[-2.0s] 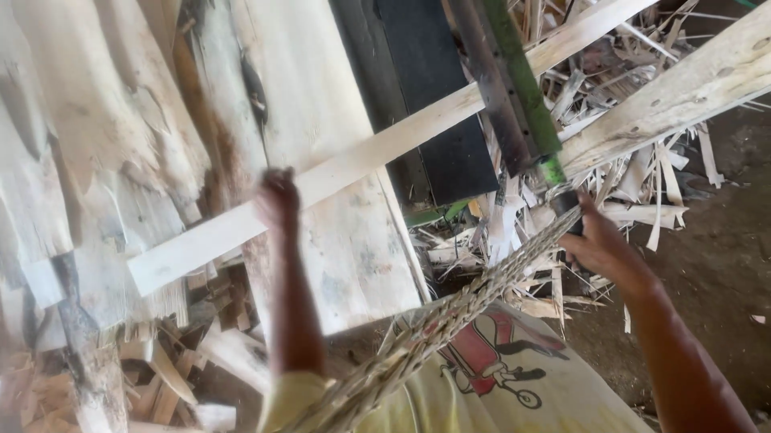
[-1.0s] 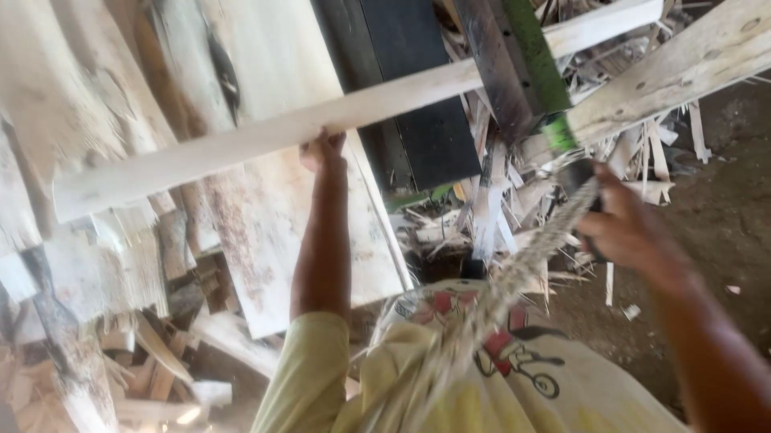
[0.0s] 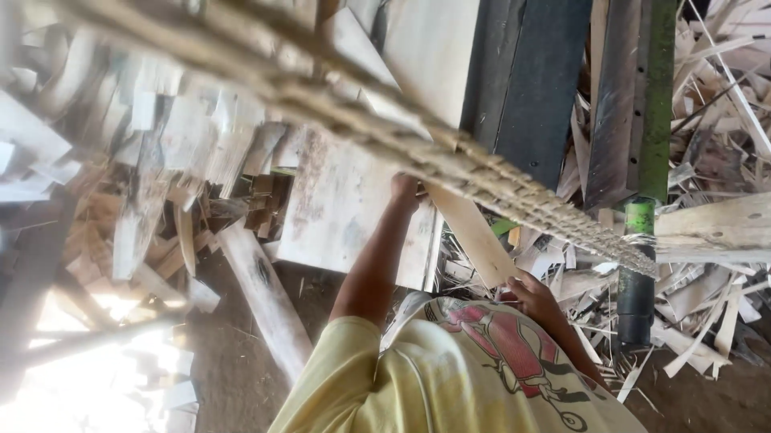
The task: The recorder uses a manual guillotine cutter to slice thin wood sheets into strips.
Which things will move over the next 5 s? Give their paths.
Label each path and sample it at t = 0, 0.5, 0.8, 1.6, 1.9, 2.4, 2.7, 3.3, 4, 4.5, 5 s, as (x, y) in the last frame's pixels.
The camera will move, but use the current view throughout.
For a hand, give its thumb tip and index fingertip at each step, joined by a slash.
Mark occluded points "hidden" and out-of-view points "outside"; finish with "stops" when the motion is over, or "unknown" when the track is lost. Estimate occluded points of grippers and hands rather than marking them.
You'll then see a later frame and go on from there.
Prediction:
long pale wood strip: (422, 162) (445, 103) (481, 3) (398, 166) (454, 116) (525, 113) (546, 107) (572, 90) (561, 109) (567, 107) (551, 95)
green cutter blade lever with black handle: (648, 108) (648, 108) (648, 108) (648, 108) (648, 108) (648, 108) (648, 108) (695, 91) (653, 95) (617, 112) (643, 103)
left hand: (417, 168)/(420, 169) (443, 161)/(438, 144) (429, 96)/(435, 74) (303, 89)/(313, 98) (414, 51)/(411, 27) (495, 236)/(495, 224) (513, 216)/(510, 184) (540, 182)/(533, 141) (524, 161)/(531, 136) (533, 165)/(542, 134) (520, 168)/(517, 143)
right hand: (514, 279)/(510, 273) (467, 288)/(469, 277) (495, 235)/(498, 212) (563, 251)/(536, 241) (542, 291)/(532, 283) (519, 249)/(525, 239) (630, 245)/(610, 239) (594, 281)/(626, 257) (585, 281)/(610, 254) (556, 281)/(578, 266) (567, 280)/(591, 260)

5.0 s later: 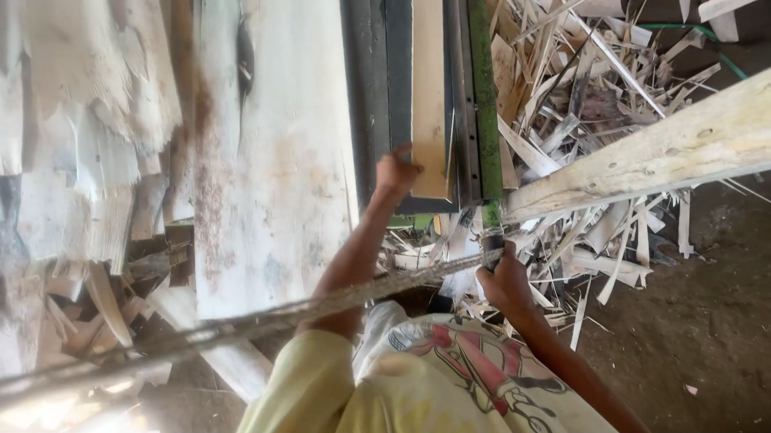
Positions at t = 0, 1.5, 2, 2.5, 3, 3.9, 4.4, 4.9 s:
long pale wood strip: (429, 90) (395, 129) (272, 144) (13, 244) hidden hidden hidden hidden
green cutter blade lever with black handle: (483, 102) (476, 126) stops
left hand: (418, 168)/(411, 143) (397, 213)/(398, 218) (330, 237)/(334, 229) (154, 303)/(163, 291) (130, 233)/(120, 215) (375, 183)/(356, 161) (374, 167)/(353, 152) (377, 173)/(355, 157)
right hand: (482, 268)/(501, 243) (446, 240)/(446, 244) (376, 271)/(373, 258) (208, 294)/(205, 290) (216, 293)/(218, 282) (462, 224)/(469, 212) (456, 150)/(463, 149) (453, 128)/(457, 130)

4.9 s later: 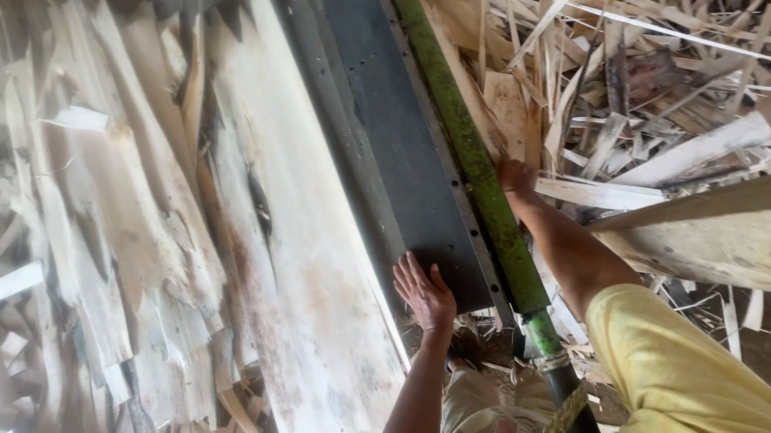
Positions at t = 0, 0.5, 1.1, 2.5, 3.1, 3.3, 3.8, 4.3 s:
narrow tan wood strip: (470, 84) (511, 50) (440, 130) (449, 138) (450, 154) (430, 150) (376, 159) (398, 165)
green cutter blade lever with black handle: (467, 156) (467, 156) (467, 156) (493, 146) (496, 145) (492, 146) (506, 162) (505, 155)
left hand: (432, 264)/(404, 253) (433, 257)/(407, 243) (412, 177)/(414, 155) (469, 188)/(456, 176) (463, 199)/(454, 179) (460, 200)/(445, 187) (374, 177)/(377, 173) (374, 169)/(378, 175)
right hand: (498, 162)/(503, 160) (519, 166)/(519, 159) (487, 241)/(482, 170) (574, 355)/(575, 314) (560, 332)/(564, 304) (566, 342)/(571, 313) (573, 357)/(574, 319) (559, 358)/(579, 332)

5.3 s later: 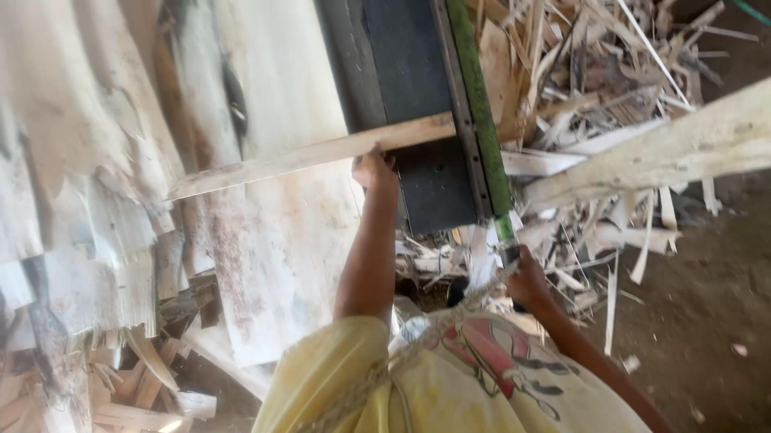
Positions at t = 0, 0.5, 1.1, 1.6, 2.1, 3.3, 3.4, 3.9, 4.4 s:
narrow tan wood strip: (331, 150) (364, 146) (340, 139) (316, 129) (378, 144) hidden hidden hidden hidden
wide wood sheet with dark knot: (277, 126) (277, 126) (277, 126) (277, 126) (277, 126) (269, 130) (278, 127) (308, 133) (311, 142)
green cutter blade lever with black handle: (476, 108) (504, 104) (520, 117) (493, 105) (508, 103) stops
left hand: (375, 143)/(371, 141) (334, 181)/(336, 175) (295, 130)/(305, 135) (295, 175)/(298, 174) (383, 185)/(377, 178) (254, 333)/(246, 345) (268, 333)/(269, 340) (266, 341)/(283, 317) (309, 311)/(310, 305)
right hand: (506, 270)/(513, 251) (534, 281)/(542, 253) (546, 284)/(561, 264) (509, 273)/(524, 261) (447, 273)/(443, 251) (398, 259)/(396, 249) (391, 261)/(389, 253) (426, 241)/(422, 223) (429, 242)/(431, 231)

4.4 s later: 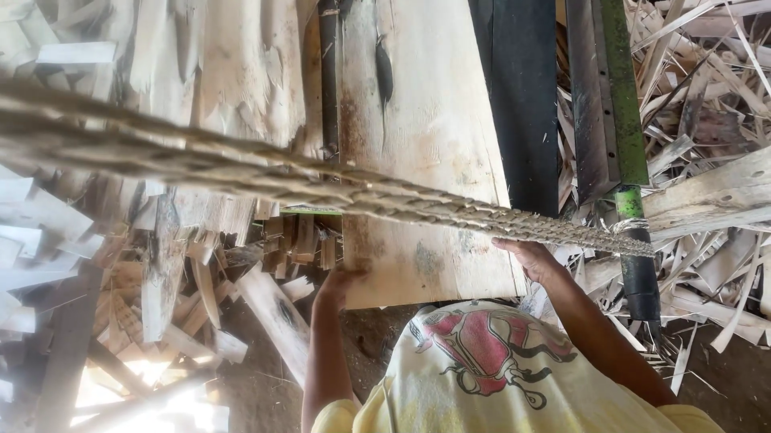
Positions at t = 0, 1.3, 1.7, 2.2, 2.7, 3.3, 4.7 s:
wide wood sheet with dark knot: (419, 120) (503, 109) (491, 112) (487, 101) (494, 108) (503, 113) (497, 124)
green cutter blade lever with black handle: (618, 96) (618, 96) (618, 96) (618, 96) (628, 69) (622, 62) (617, 70)
left hand: (370, 270)/(371, 268) (406, 276)/(400, 259) (377, 293)/(381, 284) (356, 274)/(381, 288) (389, 276)/(384, 266) (410, 303)/(406, 281) (393, 292)/(396, 291)
right hand: (495, 243)/(497, 236) (534, 237)/(558, 200) (504, 173)/(533, 139) (535, 254)/(536, 233) (607, 282)/(614, 262) (606, 282)/(618, 250) (573, 286)/(589, 252)

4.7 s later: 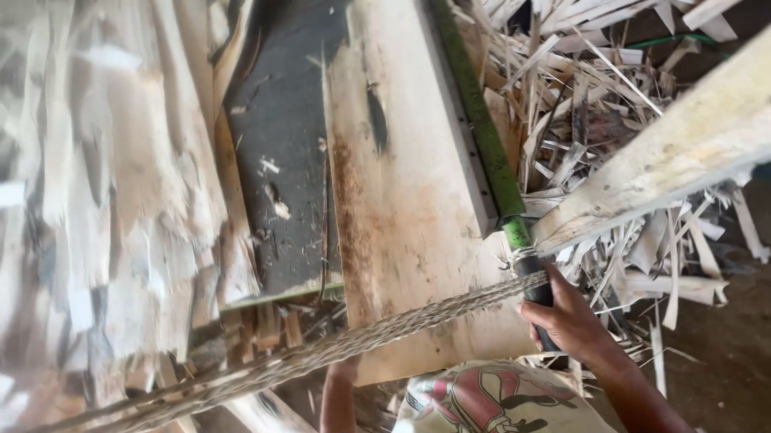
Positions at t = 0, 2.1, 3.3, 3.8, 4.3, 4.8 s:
wide wood sheet with dark knot: (410, 168) (393, 211) (399, 158) (391, 118) (401, 141) (398, 148)
green cutter blade lever with black handle: (475, 114) (467, 137) (465, 115) (466, 112) (473, 137) (476, 144)
left hand: (370, 345)/(374, 342) (351, 415)/(344, 416) (385, 308)/(386, 302) (381, 247)/(379, 242) stops
right hand: (515, 306)/(523, 267) (501, 339)/(523, 309) (529, 306)/(543, 268) (529, 303)/(543, 277) (524, 308)/(537, 281) (527, 302)/(539, 278)

